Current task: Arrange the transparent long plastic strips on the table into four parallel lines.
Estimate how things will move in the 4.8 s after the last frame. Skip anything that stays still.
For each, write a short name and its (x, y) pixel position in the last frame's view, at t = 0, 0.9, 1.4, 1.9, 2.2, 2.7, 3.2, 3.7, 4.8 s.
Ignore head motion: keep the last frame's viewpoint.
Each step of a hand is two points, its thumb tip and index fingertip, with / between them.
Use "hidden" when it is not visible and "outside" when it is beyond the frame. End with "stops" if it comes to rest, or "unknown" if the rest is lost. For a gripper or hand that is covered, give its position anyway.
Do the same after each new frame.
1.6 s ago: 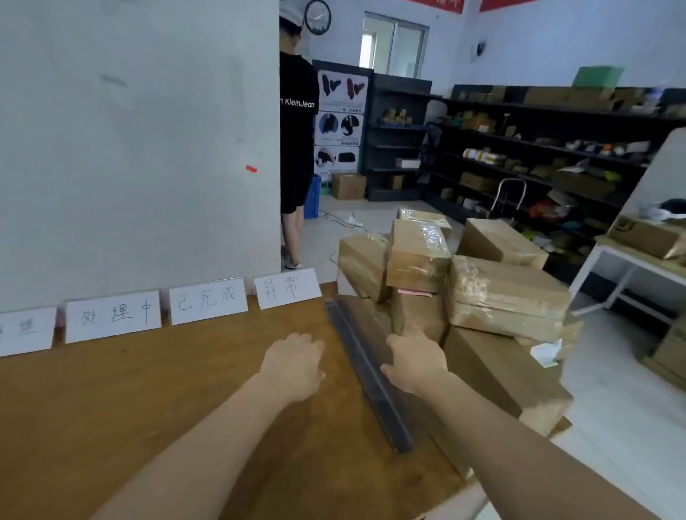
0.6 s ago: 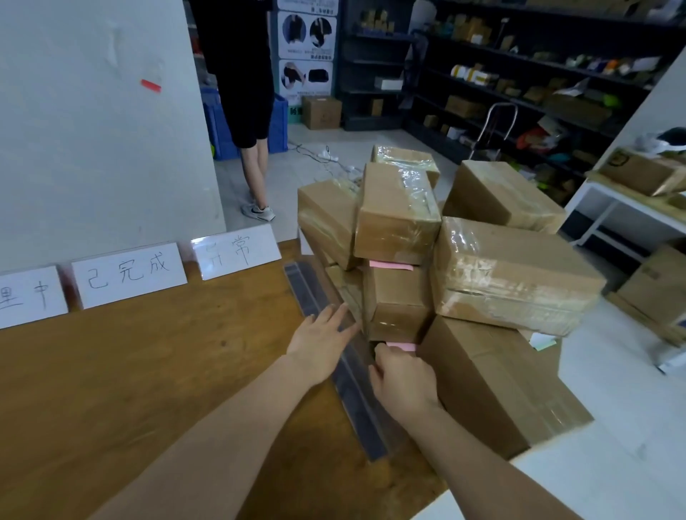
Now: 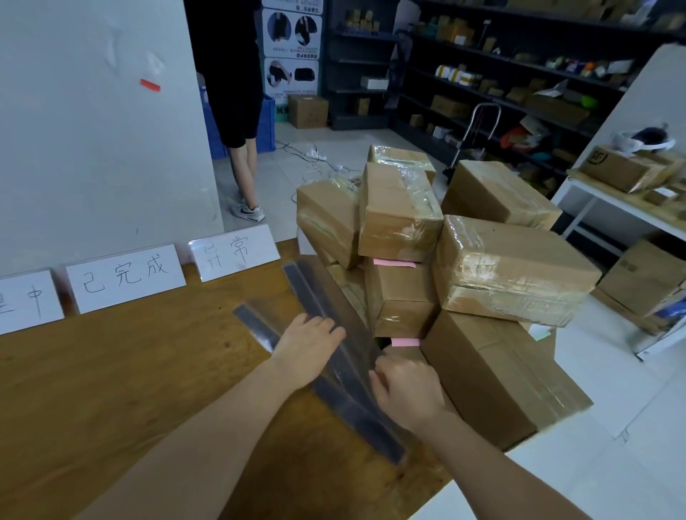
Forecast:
transparent plastic strip with dark band: (319, 381) (200, 417) (158, 488) outside outside outside outside outside outside
transparent plastic strip with dark band: (338, 332) (338, 351) (280, 410) (196, 480) outside outside outside outside outside
left hand: (324, 341)/(340, 324) (174, 388)/(176, 389) outside outside outside unknown
right hand: (372, 369)/(380, 382) (374, 359)/(378, 359) (302, 417)/(307, 421) (211, 499)/(216, 509) outside outside outside outside outside

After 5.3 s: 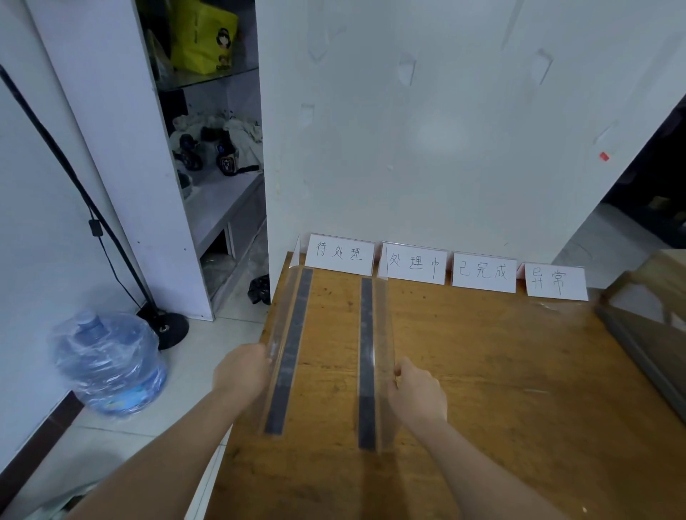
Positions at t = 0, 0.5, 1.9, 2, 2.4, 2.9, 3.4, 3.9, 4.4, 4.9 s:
transparent plastic strip with dark band: (287, 348) (285, 350) (306, 339) stops
transparent plastic strip with dark band: (369, 360) (369, 361) (376, 344) stops
left hand: (262, 358)/(261, 368) (266, 354)/(258, 365) (408, 341)/(417, 321) (432, 345)/(443, 326) (608, 407)/(604, 388) outside outside outside outside outside
right hand: (388, 373)/(392, 375) (397, 379)/(395, 380) (493, 394)/(507, 368) (523, 405)/(537, 378) outside outside outside outside outside outside

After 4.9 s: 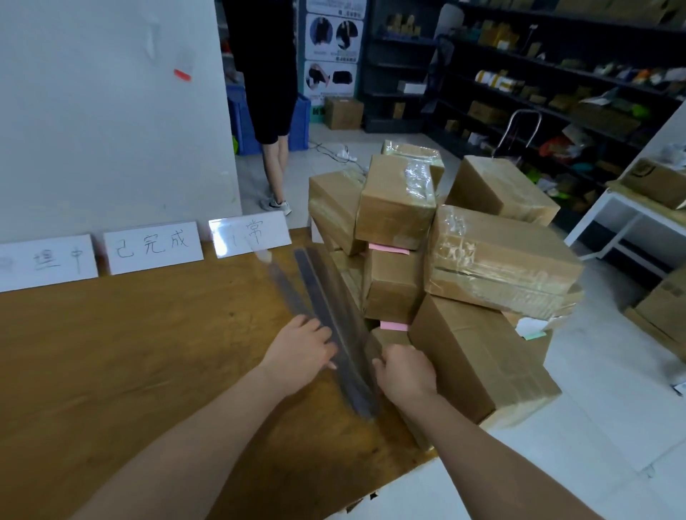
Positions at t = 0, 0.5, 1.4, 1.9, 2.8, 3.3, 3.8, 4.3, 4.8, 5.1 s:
transparent plastic strip with dark band: (311, 332) (223, 419) (200, 454) (151, 487) (18, 507) (34, 448) (79, 407) (64, 397) stops
transparent plastic strip with dark band: (337, 327) (334, 331) (311, 369) (233, 422) (152, 421) (168, 392) (186, 370) (177, 369) (173, 371) (171, 371)
left hand: (323, 372)/(320, 361) (269, 381)/(265, 368) (75, 493)/(90, 491) outside/(75, 501) outside outside/(8, 471) (15, 440)/(37, 423) outside/(20, 421) outside/(22, 422) (2, 423)/(24, 415)
right hand: (373, 355)/(380, 364) (374, 355)/(376, 338) (324, 395)/(321, 385) (263, 449)/(258, 422) (188, 450)/(196, 424) (209, 414)/(215, 397) (214, 399)/(215, 390) (217, 389)/(216, 398) (209, 387)/(210, 396) (206, 386)/(208, 394)

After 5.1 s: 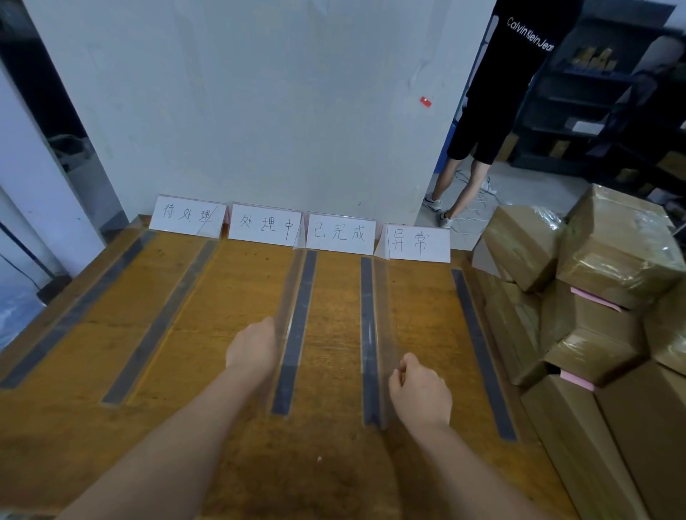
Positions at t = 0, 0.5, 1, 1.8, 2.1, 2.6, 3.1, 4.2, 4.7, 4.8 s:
left hand: (262, 333)/(271, 334) (269, 337)/(268, 332) (297, 328)/(290, 298) (330, 337)/(327, 306) (284, 334)/(287, 291) (267, 339)/(272, 305) (265, 341)/(271, 302) (266, 344)/(271, 303) (269, 346)/(269, 299) (269, 341)/(269, 298)
right hand: (397, 364)/(398, 372) (391, 361)/(400, 359) (396, 357)/(411, 339) (403, 380)/(408, 355) (408, 381)/(406, 362) (405, 373)/(406, 358) (400, 374)/(401, 362) (391, 373)/(399, 356) (390, 366)/(409, 348) (391, 365)/(407, 352)

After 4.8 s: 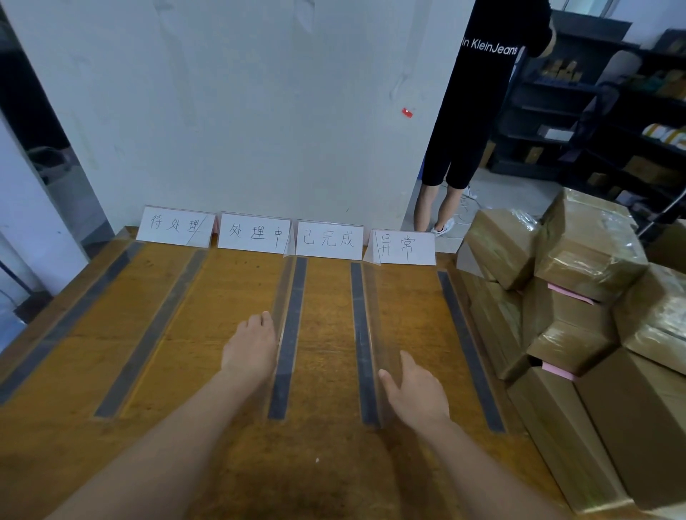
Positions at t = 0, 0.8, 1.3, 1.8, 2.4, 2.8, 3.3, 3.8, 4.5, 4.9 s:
left hand: (264, 346)/(263, 304) (251, 345)/(256, 308) (263, 347)/(273, 329) (263, 342)/(267, 318) (268, 341)/(258, 325) (251, 343)/(258, 336) (251, 344)/(258, 341) (251, 340)/(262, 343) (261, 343)/(257, 339) (309, 321)/(300, 285)
right hand: (384, 364)/(399, 351) (385, 368)/(386, 368) (380, 363)/(385, 358) (380, 357)/(388, 351) (377, 359)/(390, 352) (380, 363)/(391, 357) (382, 362)/(391, 352) (382, 361)/(392, 356) (377, 355)/(393, 345) (392, 341)/(409, 325)

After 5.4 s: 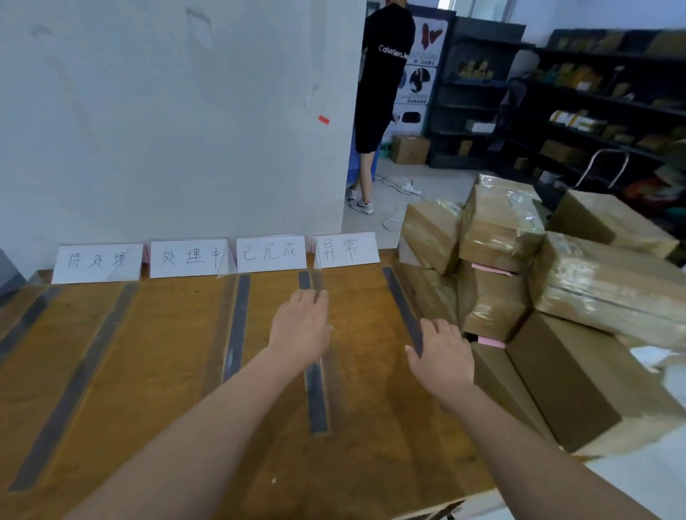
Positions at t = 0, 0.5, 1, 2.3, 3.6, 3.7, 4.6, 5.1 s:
left hand: (333, 318)/(326, 285) (365, 336)/(351, 309) (342, 346)/(342, 337) (336, 339)/(345, 341) (342, 344)/(347, 344) (339, 346)/(349, 350) (335, 346)/(343, 350) (349, 341)/(340, 335)
right hand: (406, 340)/(422, 318) (450, 349)/(457, 331) (460, 346)/(453, 338) (455, 342)/(451, 330) (449, 339)/(451, 316) stops

